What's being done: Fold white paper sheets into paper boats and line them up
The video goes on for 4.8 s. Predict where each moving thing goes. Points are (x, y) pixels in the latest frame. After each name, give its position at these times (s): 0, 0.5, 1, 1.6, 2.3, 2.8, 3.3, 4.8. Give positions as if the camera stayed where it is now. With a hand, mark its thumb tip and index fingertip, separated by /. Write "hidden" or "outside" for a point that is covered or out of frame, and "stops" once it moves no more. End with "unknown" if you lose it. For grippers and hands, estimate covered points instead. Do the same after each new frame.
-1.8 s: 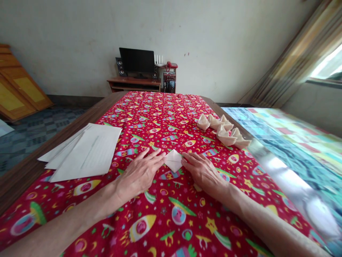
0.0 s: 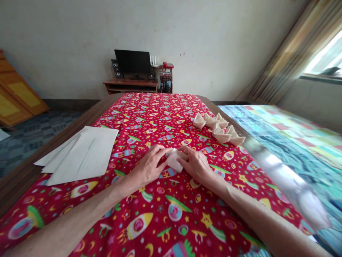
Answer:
left hand: (166, 160)/(173, 149) (172, 158)/(172, 159) (171, 163)/(177, 164) (170, 163)/(172, 165) (169, 158)/(165, 162) (169, 159)/(178, 154) (160, 167)/(178, 161) (173, 161)/(175, 154)
right hand: (179, 159)/(178, 152) (190, 165)/(179, 168) (189, 164)/(180, 162) (183, 163)/(178, 160) (180, 157)/(185, 160) (179, 157)/(184, 159) (181, 165)/(178, 165) (181, 158)/(179, 160)

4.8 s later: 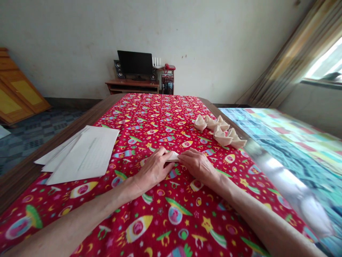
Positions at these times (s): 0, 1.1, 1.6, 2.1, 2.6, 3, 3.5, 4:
folded white paper boat: (173, 157) (171, 162) (171, 163) (171, 162) (170, 163) (171, 164) (172, 156) (168, 158)
left hand: (173, 163)/(176, 156) (166, 160)/(171, 162) (168, 167)/(172, 164) (167, 166)/(169, 165) (166, 161)/(164, 165) (166, 162)/(163, 165) (167, 162)/(162, 161) (165, 155)/(163, 159)
right hand: (181, 160)/(179, 162) (179, 162)/(180, 165) (176, 168)/(174, 167) (177, 165)/(175, 167) (176, 162)/(177, 163) (175, 161)/(179, 163) (177, 159)/(181, 164) (175, 159)/(176, 156)

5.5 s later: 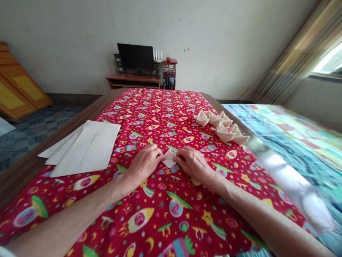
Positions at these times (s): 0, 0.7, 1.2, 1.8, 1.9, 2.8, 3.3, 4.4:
folded white paper boat: (169, 158) (168, 159) (172, 161) (173, 148) (173, 147) (176, 152) (174, 152) (170, 153)
left hand: (164, 156)/(160, 160) (168, 152)/(165, 153) (172, 154)/(172, 154) (162, 142)/(160, 143) (159, 141)/(158, 143) (157, 161)/(177, 154) (153, 165)/(174, 154) (158, 150)/(166, 147)
right hand: (175, 158)/(178, 160) (175, 159)/(179, 162) (175, 154)/(176, 158) (188, 143)/(187, 146) (189, 143)/(188, 145) (186, 149)/(187, 153) (182, 163)/(171, 154) (181, 155)/(178, 148)

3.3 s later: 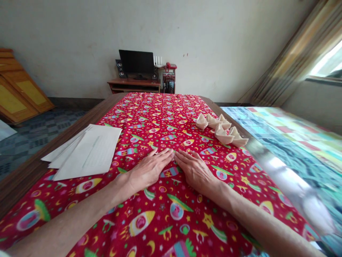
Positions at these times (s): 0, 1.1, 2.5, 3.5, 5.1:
folded white paper boat: (174, 155) (171, 156) (170, 164) (174, 167) hidden
left hand: (154, 168)/(174, 157) (159, 153)/(167, 150) (165, 155)/(170, 153) (174, 158)/(176, 162) (172, 161)/(177, 161)
right hand: (182, 166)/(172, 157) (181, 158)/(179, 151) (176, 164)/(172, 167) (178, 160)/(177, 160) unknown

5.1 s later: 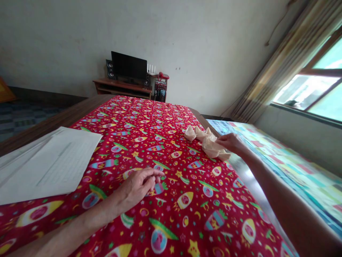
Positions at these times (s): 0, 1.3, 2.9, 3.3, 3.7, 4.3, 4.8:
white paper sheet: (51, 163) (51, 163) hidden (53, 161) (55, 163) (149, 162) (150, 166)

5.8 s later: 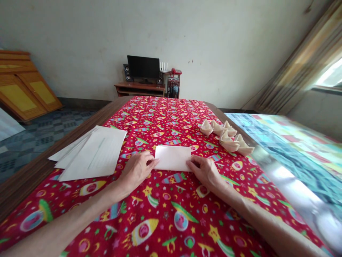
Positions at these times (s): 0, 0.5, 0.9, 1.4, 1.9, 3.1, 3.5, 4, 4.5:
left hand: (158, 159)/(151, 168) (158, 150)/(157, 145) (175, 176)/(181, 163) (173, 177)/(180, 166) unknown
right hand: (188, 162)/(194, 170) (187, 158)/(191, 166) (188, 157)/(191, 162) (187, 156)/(190, 161) (187, 156)/(190, 161) (190, 172)/(187, 169) (188, 171)/(187, 173) (177, 168)/(175, 169) (188, 164)/(182, 163)

